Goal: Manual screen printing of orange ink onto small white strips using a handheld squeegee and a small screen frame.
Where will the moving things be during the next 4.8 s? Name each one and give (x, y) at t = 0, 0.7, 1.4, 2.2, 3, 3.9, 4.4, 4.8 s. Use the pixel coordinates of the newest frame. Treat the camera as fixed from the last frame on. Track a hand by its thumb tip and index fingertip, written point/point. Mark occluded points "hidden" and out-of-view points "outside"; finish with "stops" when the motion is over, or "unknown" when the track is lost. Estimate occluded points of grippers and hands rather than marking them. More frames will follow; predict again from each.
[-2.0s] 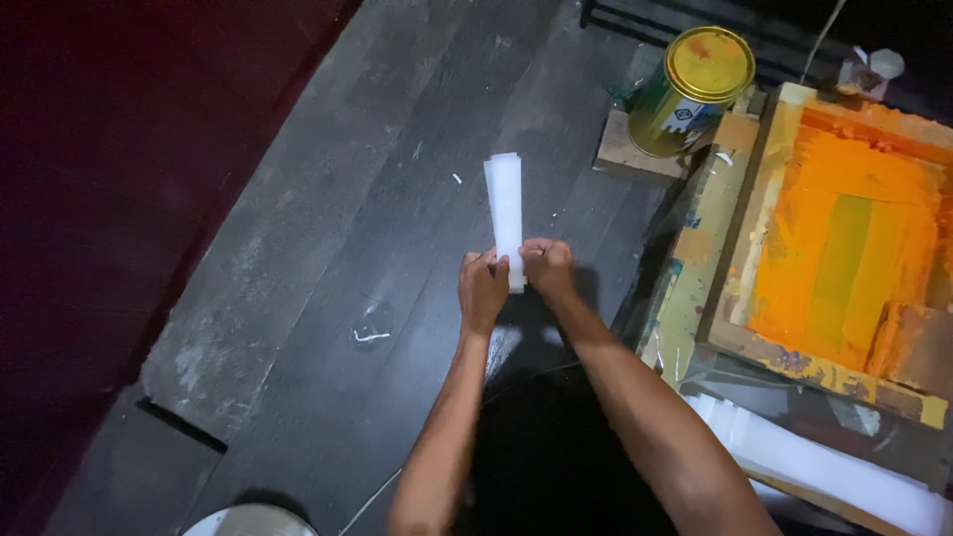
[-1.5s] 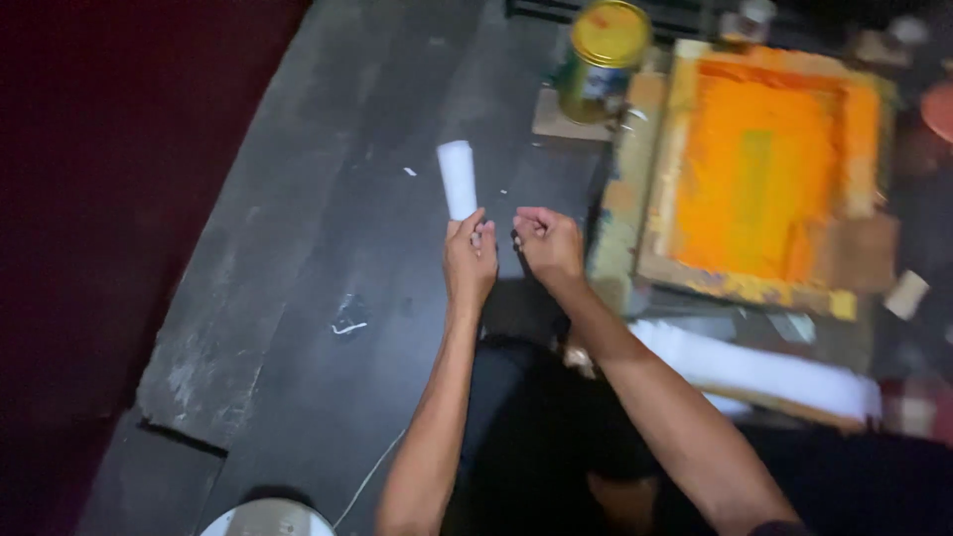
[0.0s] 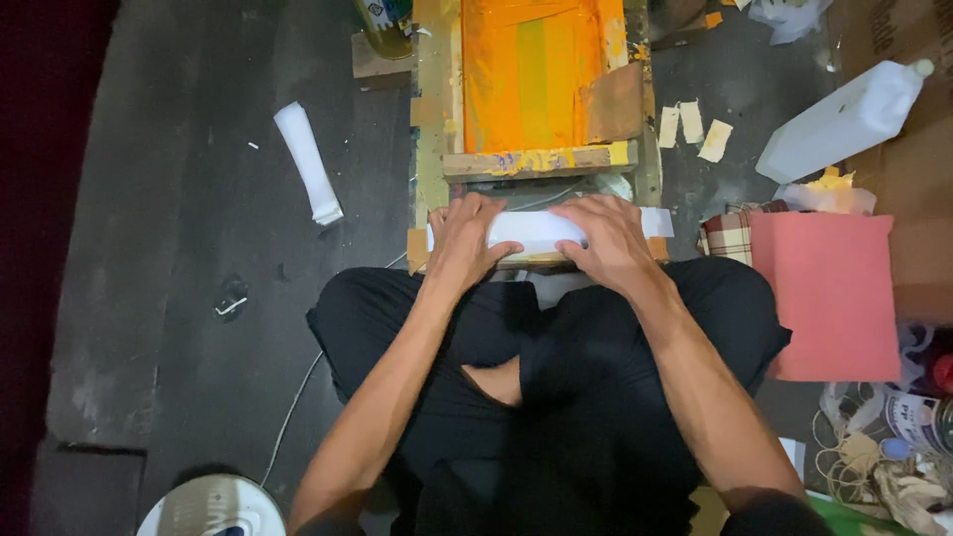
single translucent white strip: hidden hidden (535, 217) (537, 194) (591, 151) (580, 179) (665, 185) (796, 223)
left hand: (521, 249)/(506, 206) (519, 226)/(514, 195) (481, 189)/(485, 166) (470, 134)/(475, 98) (492, 129)/(504, 126) (582, 189)/(587, 166) (619, 197)/(632, 204) (748, 230)/(747, 246)
right hand: (555, 246)/(549, 213) (555, 237)/(549, 204) (569, 236)/(559, 200) (541, 195)/(536, 190) (675, 162)/(689, 141) (625, 165)/(626, 136) (751, 150)/(752, 141) (850, 215)/(840, 216)

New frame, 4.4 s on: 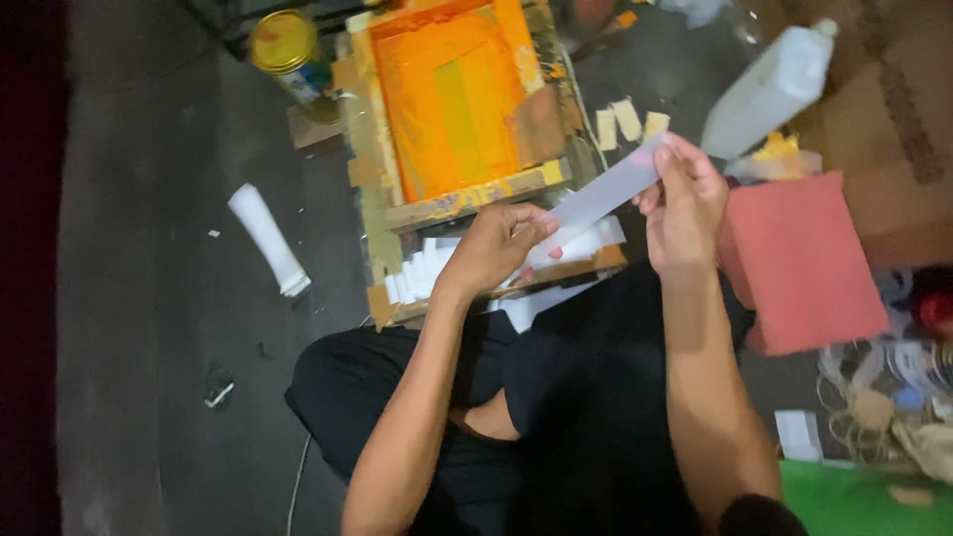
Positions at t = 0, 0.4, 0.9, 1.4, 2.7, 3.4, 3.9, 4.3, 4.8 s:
single translucent white strip: (591, 204) (727, 213) (742, 233) (772, 263) (726, 223) (748, 215) (724, 199) (673, 167) (572, 167)
left hand: (548, 228)/(562, 231) (681, 231)/(686, 245) (710, 252)/(712, 252) (748, 296)/(739, 311) (683, 288)/(698, 286) (675, 271)/(665, 286) (650, 259)/(674, 276) (611, 245)/(628, 241) (553, 233)/(577, 235)
right hand: (665, 152)/(664, 143) (777, 192)/(769, 195) (763, 223)/(762, 217) (795, 242)/(812, 230) (740, 201)/(766, 181) (768, 202)/(767, 205) (740, 185)/(731, 185) (679, 175)/(674, 173) (580, 157)/(580, 152)

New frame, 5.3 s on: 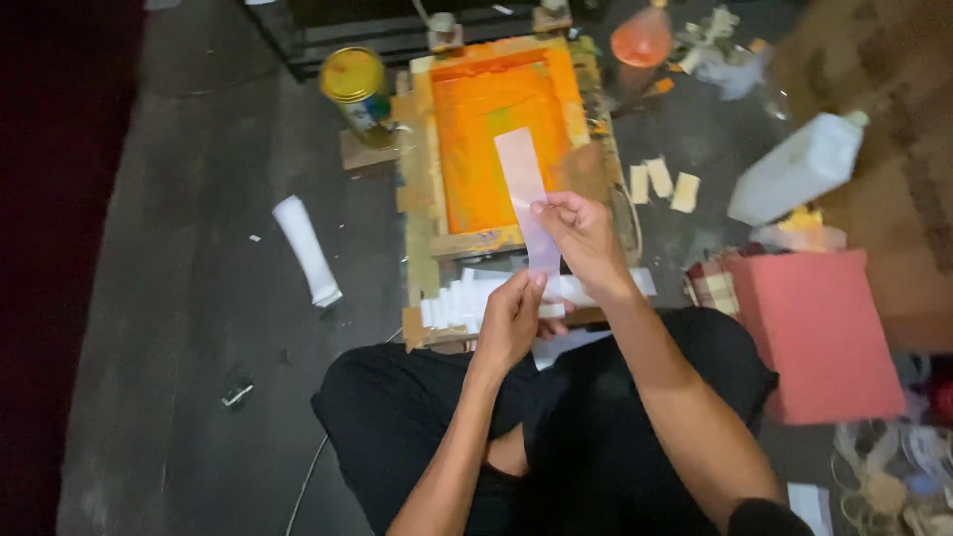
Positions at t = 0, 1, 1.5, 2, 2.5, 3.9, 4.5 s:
single translucent white strip: (533, 216) (473, 201) (473, 209) (496, 223) (511, 213) (518, 201) (492, 223)
left hand: (539, 278)/(559, 283) (472, 265)/(485, 259) (466, 261)/(476, 249) (493, 268)/(505, 262) (510, 283)/(519, 288) (514, 280)/(505, 258) (497, 222)/(509, 238)
right hand: (536, 208)/(535, 206) (485, 213)/(482, 206) (490, 214)/(492, 202) (512, 213)/(521, 190) (521, 210)/(535, 179) (524, 199)/(513, 193) (512, 251)/(504, 232)

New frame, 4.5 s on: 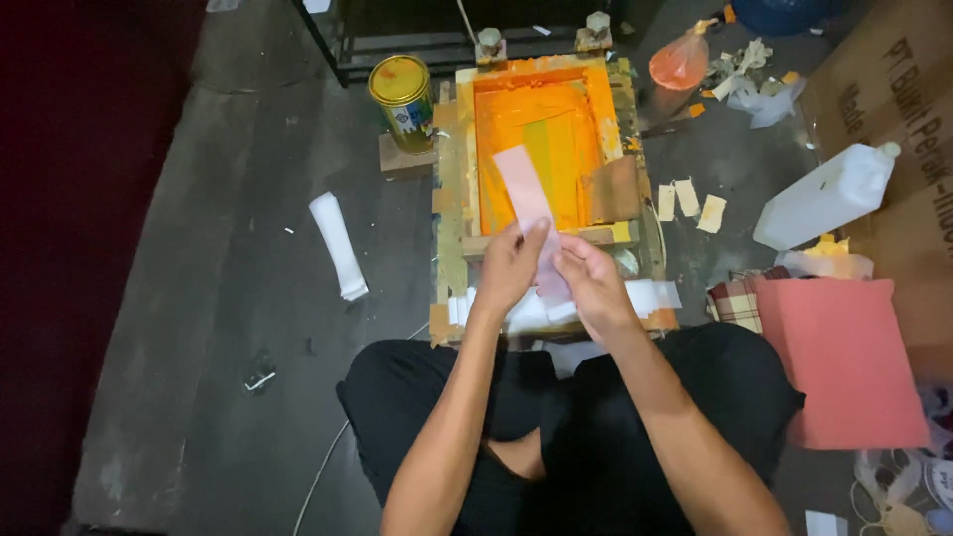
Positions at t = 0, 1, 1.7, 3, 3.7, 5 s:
single translucent white strip: (536, 226) (533, 223) (559, 247) (565, 223) (538, 185) (536, 185)
orange-inked wooden screen frame: (541, 153) (541, 153) (541, 153) (552, 110) (557, 97) (553, 100)
left hand: (542, 226)/(551, 243) (452, 223)/(467, 230) (489, 235)/(499, 238) (531, 162)/(511, 151) (531, 139)/(509, 124) (530, 141)/(505, 124)
right hand: (553, 255)/(546, 236) (614, 226)/(624, 211) (601, 294)/(601, 256) (582, 249)/(579, 243) (538, 273)/(543, 246) (537, 270)/(542, 243)

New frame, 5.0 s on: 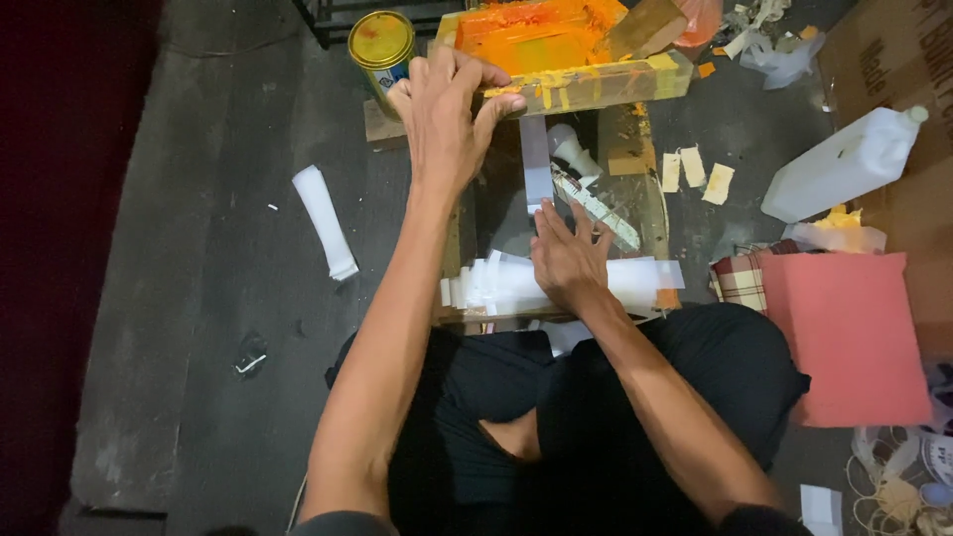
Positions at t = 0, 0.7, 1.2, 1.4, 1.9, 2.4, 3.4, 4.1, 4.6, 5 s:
orange-inked wooden screen frame: (554, 48) (552, 49) (551, 49) (551, 48) (552, 56) (541, 117) (533, 121) stops
wooden squeegee: (646, 28) (646, 28) (646, 28) (646, 28) (646, 28) (646, 28) (544, 177) (521, 106) (542, 188) (531, 110)
left hand: (528, 96)/(498, 77) (526, 98)/(497, 82) (524, 99)/(498, 82) (526, 99)/(497, 83) (528, 119)/(504, 103) (525, 217)/(519, 197) (531, 203)/(523, 137) (510, 130)/(518, 126) (524, 197)/(528, 201) (515, 130)/(530, 115)
right hand: (535, 243)/(542, 214) (536, 244)/(541, 213) (536, 242)/(541, 211) (537, 241)/(541, 212) (553, 253)/(551, 223) (574, 256)/(565, 239) (572, 202)/(570, 178) (552, 126)/(550, 130) (573, 193)/(568, 201) (562, 124)/(553, 130)

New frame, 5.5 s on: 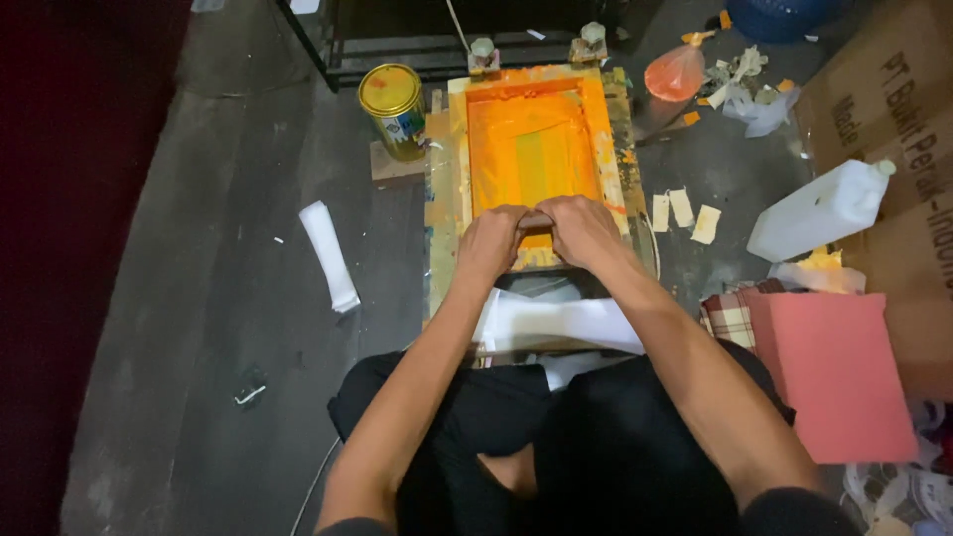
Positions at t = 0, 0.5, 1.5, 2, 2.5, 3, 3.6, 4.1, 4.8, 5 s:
wooden squeegee: (535, 222) (529, 166) (533, 226) (525, 158) (527, 248) (528, 156) (528, 221) (531, 193) (519, 152) (522, 183)
left hand: (515, 229)/(523, 230) (509, 178)/(526, 159) (511, 236)/(519, 230) (507, 174)/(519, 156) (510, 254)/(513, 254) (507, 172)/(525, 153) (511, 228)/(511, 232) (509, 196)/(522, 191) (503, 168)/(513, 152) (506, 194)/(517, 177)
right hand: (559, 225)/(558, 230) (557, 172)/(536, 164) (560, 228)/(555, 233) (548, 163)/(536, 167) (553, 250)/(552, 254) (553, 163)/(535, 157) (552, 228)/(547, 225) (555, 202)/(541, 194) (544, 159)/(532, 161) (548, 187)/(537, 192)

